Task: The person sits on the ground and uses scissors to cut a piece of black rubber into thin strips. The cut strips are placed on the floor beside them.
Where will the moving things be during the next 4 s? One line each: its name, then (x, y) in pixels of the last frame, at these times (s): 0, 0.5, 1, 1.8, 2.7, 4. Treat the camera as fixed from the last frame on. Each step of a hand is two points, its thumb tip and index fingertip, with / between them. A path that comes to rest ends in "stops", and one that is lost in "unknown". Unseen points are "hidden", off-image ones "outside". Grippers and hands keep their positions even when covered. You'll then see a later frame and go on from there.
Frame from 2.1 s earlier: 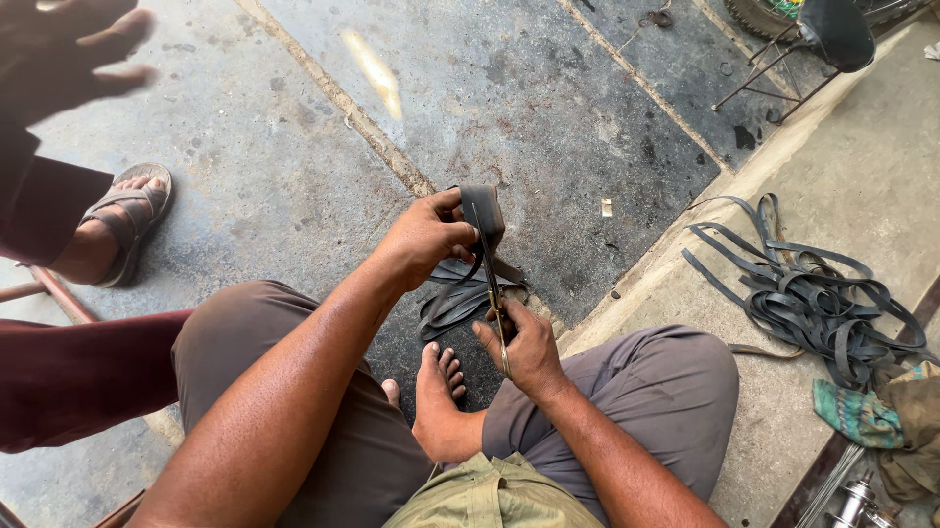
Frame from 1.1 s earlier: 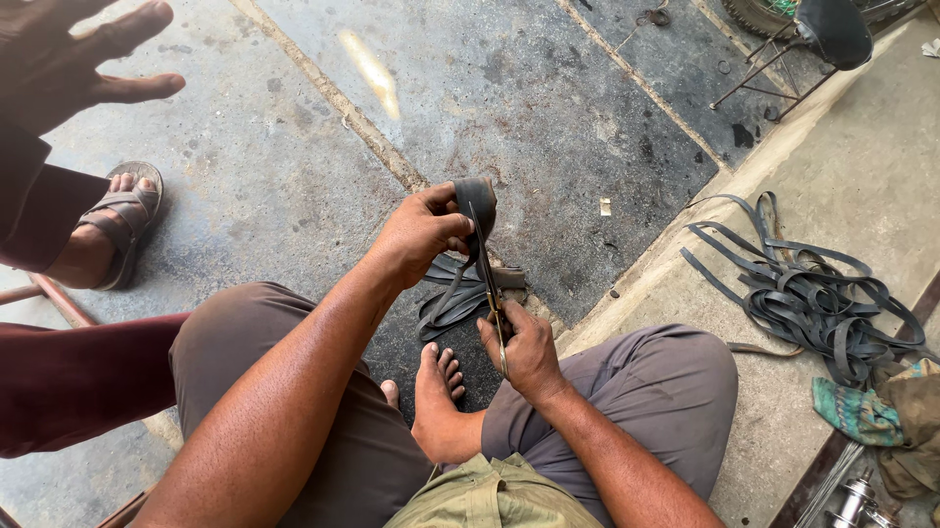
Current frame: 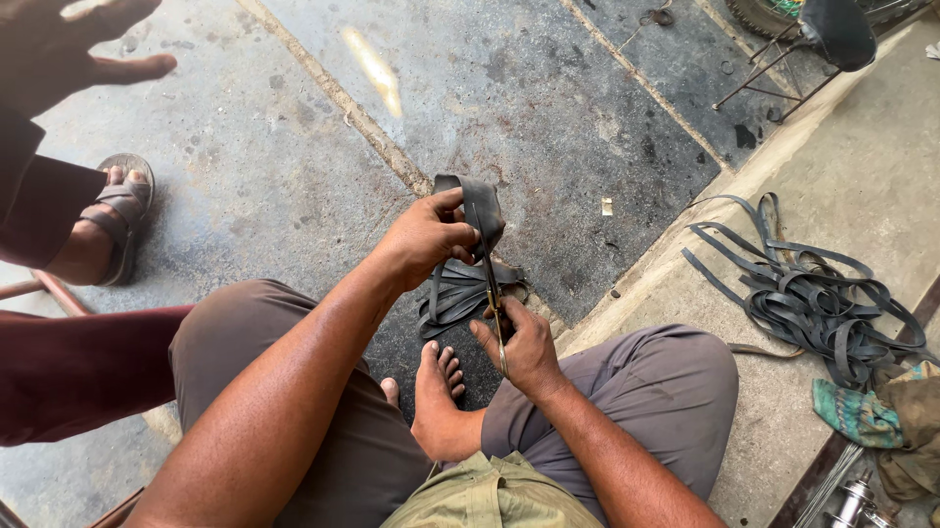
wide black rubber piece: (480, 205) (466, 191) (473, 204) (469, 203) (465, 193) (478, 213)
left hand: (474, 236)/(482, 198) (462, 213)/(473, 182) (468, 227)/(478, 196) (465, 224)/(472, 197) (459, 220)/(469, 192) (472, 234)/(471, 220)

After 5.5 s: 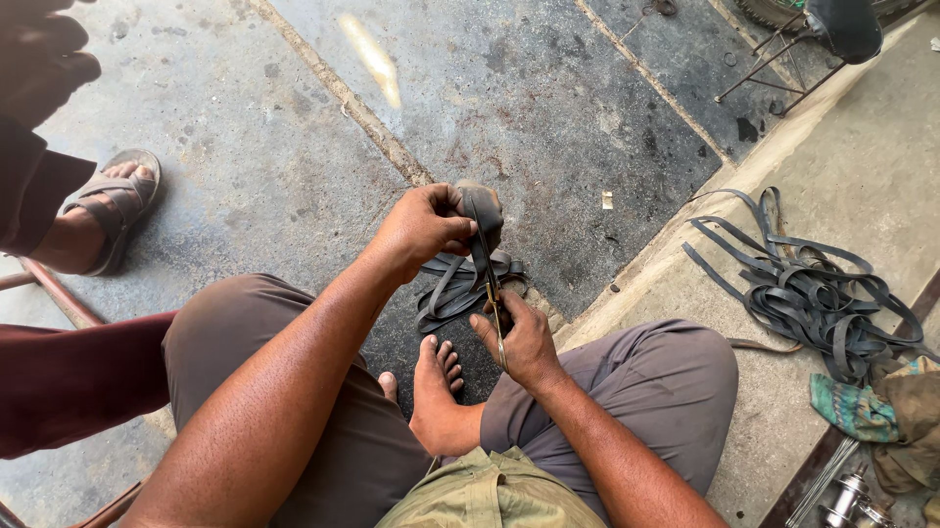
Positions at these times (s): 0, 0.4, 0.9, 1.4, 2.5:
left hand: (472, 226)/(468, 218) (471, 225)/(466, 216) (464, 209)/(462, 208) (471, 216)/(467, 220) (462, 206)/(464, 205)

